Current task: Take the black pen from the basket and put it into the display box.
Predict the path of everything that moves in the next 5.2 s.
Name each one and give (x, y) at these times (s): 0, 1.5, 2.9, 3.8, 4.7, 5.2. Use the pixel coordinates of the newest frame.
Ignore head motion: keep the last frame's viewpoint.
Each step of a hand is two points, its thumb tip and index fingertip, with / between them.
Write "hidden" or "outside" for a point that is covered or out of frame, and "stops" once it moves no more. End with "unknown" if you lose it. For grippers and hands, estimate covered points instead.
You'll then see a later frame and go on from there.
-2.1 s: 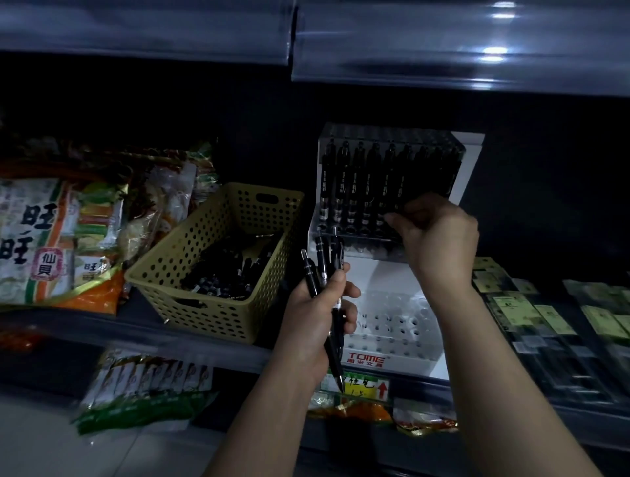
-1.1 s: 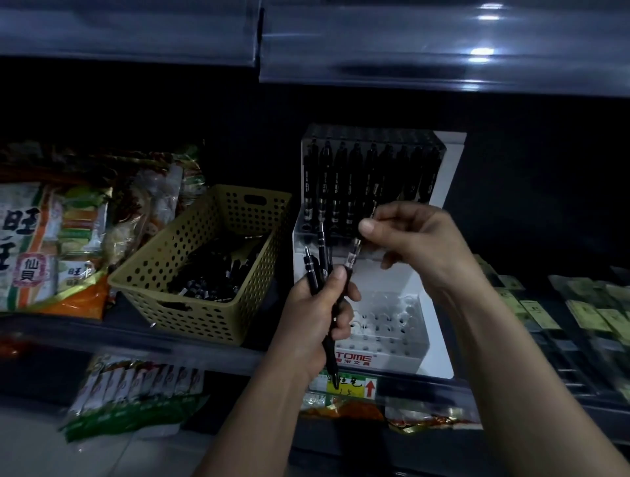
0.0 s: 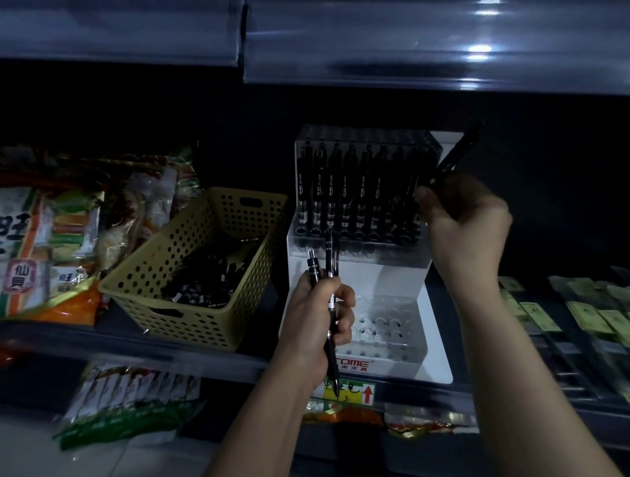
black retractable pen: (332, 275) (339, 265) (447, 184) (414, 202) hidden hidden
black retractable pen: (325, 323) (323, 317) (326, 319) (326, 315) (375, 234) (477, 176)
left hand: (338, 280)/(344, 284) (342, 269)/(347, 263) (338, 265)/(353, 269) (333, 268)/(343, 278) (361, 274)/(367, 268) (352, 283)/(361, 275)
right hand: (418, 185)/(426, 180) (369, 195)/(386, 214) (425, 194)/(433, 195) (392, 221)/(410, 219) (365, 255)/(373, 247) (459, 180)/(471, 183)

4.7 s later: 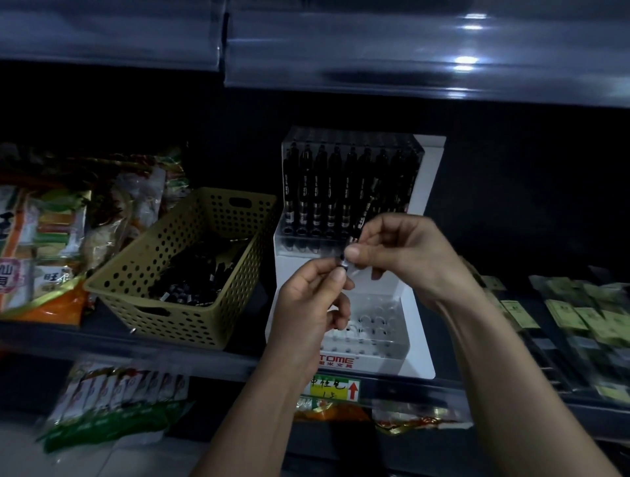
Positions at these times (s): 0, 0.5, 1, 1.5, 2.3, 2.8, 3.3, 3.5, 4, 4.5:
yellow-green perforated plastic basket: (185, 267) (185, 267) (185, 267) (185, 267) (185, 267) (177, 258) (164, 251) (171, 251) (168, 252) (176, 250)
black retractable pen: (357, 233) (455, 178) (429, 189) (417, 201) (406, 201) hidden hidden hidden hidden hidden
left hand: (345, 272)/(351, 266) (337, 281)/(346, 274) (319, 282)/(324, 279) (294, 265)/(294, 256) (234, 269)/(237, 264) (224, 284)/(234, 293) (215, 327)/(231, 295) (176, 291)/(187, 281) (221, 292)/(178, 280) (209, 274)/(196, 276)
right hand: (347, 254)/(356, 246) (438, 181)/(449, 184) (419, 195)/(427, 192) (410, 210)/(417, 207) (401, 210)/(411, 217) (353, 207)/(365, 215) (216, 257)/(228, 255) (220, 264)/(226, 251) (219, 264)/(224, 252) (222, 258)/(227, 250)

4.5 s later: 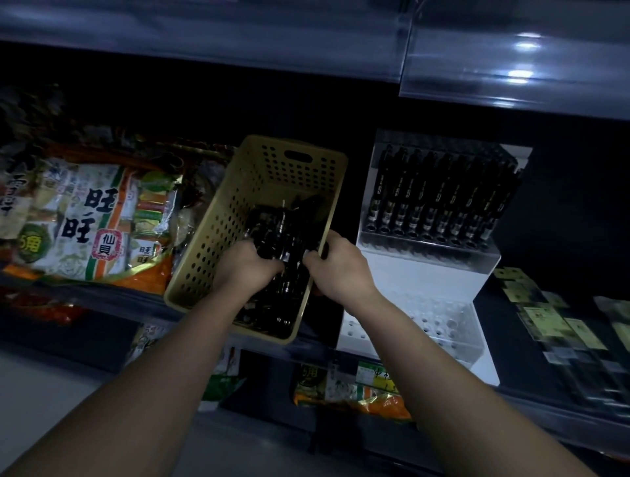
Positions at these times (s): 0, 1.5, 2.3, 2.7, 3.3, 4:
yellow-green perforated plastic basket: (259, 236) (267, 254) stops
bunch of black pens: (268, 246) (314, 233) (395, 302) (402, 300) (393, 298) (360, 286)
black retractable pen: hidden hidden (427, 304) (438, 302) (431, 303) (422, 248)
left hand: (285, 261)/(272, 262) (355, 223)/(351, 205) (431, 310)/(433, 306) (441, 307)/(437, 304) (427, 290)/(432, 297) (396, 283)/(396, 284)
right hand: (308, 248)/(308, 240) (384, 209)/(351, 230) (406, 268)/(392, 267) (417, 270)/(402, 255) (418, 274)/(413, 281) (403, 265)/(396, 265)

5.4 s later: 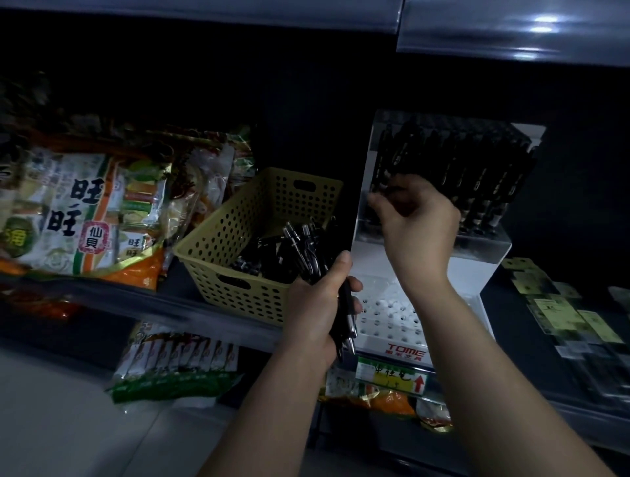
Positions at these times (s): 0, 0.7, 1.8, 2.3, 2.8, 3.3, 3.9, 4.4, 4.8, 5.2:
bunch of black pens: (325, 280) (321, 280) (326, 275) (329, 277) (332, 285) stops
black retractable pen: hidden hidden (354, 257) (367, 248) (398, 203) (432, 173) (400, 189) (397, 186) stops
left hand: (350, 253)/(351, 261) (345, 253)/(348, 264) (364, 255)/(367, 255) (373, 261)/(366, 265) (364, 264)/(361, 270) (364, 277)/(363, 277) stops
right hand: (372, 187)/(385, 177) (366, 198)/(374, 204) (346, 225)/(353, 245) (360, 241)/(373, 241) (383, 210)/(387, 192) (403, 184)/(415, 189) (382, 202)/(395, 201) (381, 199)/(391, 203) (377, 201)/(391, 207) (385, 196)/(394, 199)

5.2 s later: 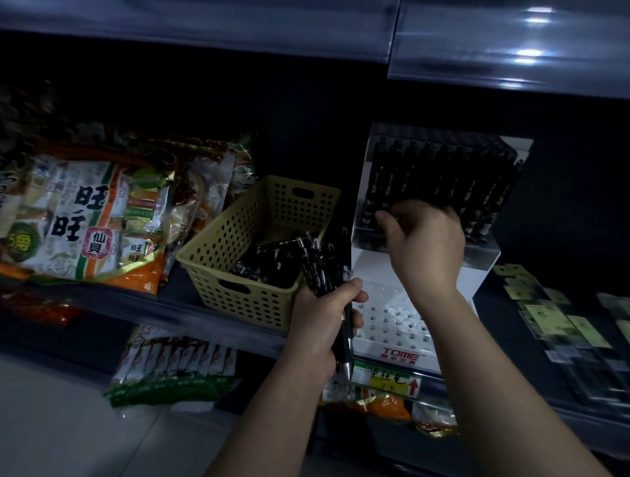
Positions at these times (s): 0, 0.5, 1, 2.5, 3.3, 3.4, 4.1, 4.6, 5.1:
bunch of black pens: (331, 294) (334, 291) (333, 290) (334, 301) (338, 301) (337, 299) (340, 286) (344, 301) (343, 307)
black retractable pen: hidden (369, 252) (377, 231) (405, 192) stops
black retractable pen: hidden hidden hidden hidden hidden hidden (386, 248) (446, 196) (441, 190)
left hand: (360, 280)/(357, 280) (371, 269)/(370, 269) (368, 270)/(366, 271) (360, 283)/(359, 281) (365, 283)/(365, 282) (366, 277)/(365, 274) (377, 266)/(382, 272) (374, 276)/(368, 292) (365, 277)/(365, 284)
right hand: (380, 205)/(389, 208) (360, 224)/(376, 251) (367, 252)/(375, 244) (392, 207)/(402, 207) (390, 213)/(399, 216) (390, 210)/(404, 211) (375, 257)/(386, 256) (437, 189)/(447, 192) (428, 188)/(434, 190)

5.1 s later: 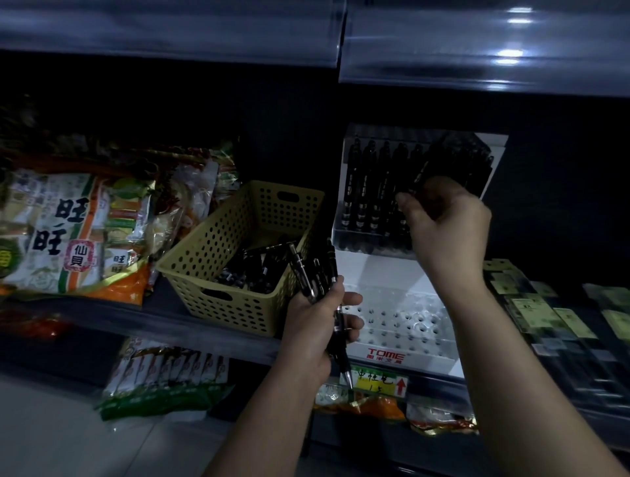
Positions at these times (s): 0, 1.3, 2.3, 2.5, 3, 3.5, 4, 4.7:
bunch of black pens: (325, 310) (321, 300) (335, 302) (338, 303) (343, 304) (340, 303) (342, 298) (348, 296)
black retractable pen: (415, 189) (395, 194) stops
black retractable pen: hidden hidden (370, 235) (399, 211) (453, 184) (420, 195) (416, 195) (410, 196)
left hand: (345, 279)/(347, 286) (331, 271)/(342, 277) (362, 268)/(368, 270) (359, 266)/(365, 263) (355, 277)/(360, 277) (356, 271)/(360, 280) (355, 270)/(369, 260) (363, 275)/(374, 261)
right hand: (402, 188)/(409, 189) (385, 206)/(397, 205) (355, 251)/(367, 254) (385, 219)/(391, 223) (439, 181)/(445, 185) (407, 202)/(419, 202) (407, 205)/(416, 209) (402, 209)/(410, 223)

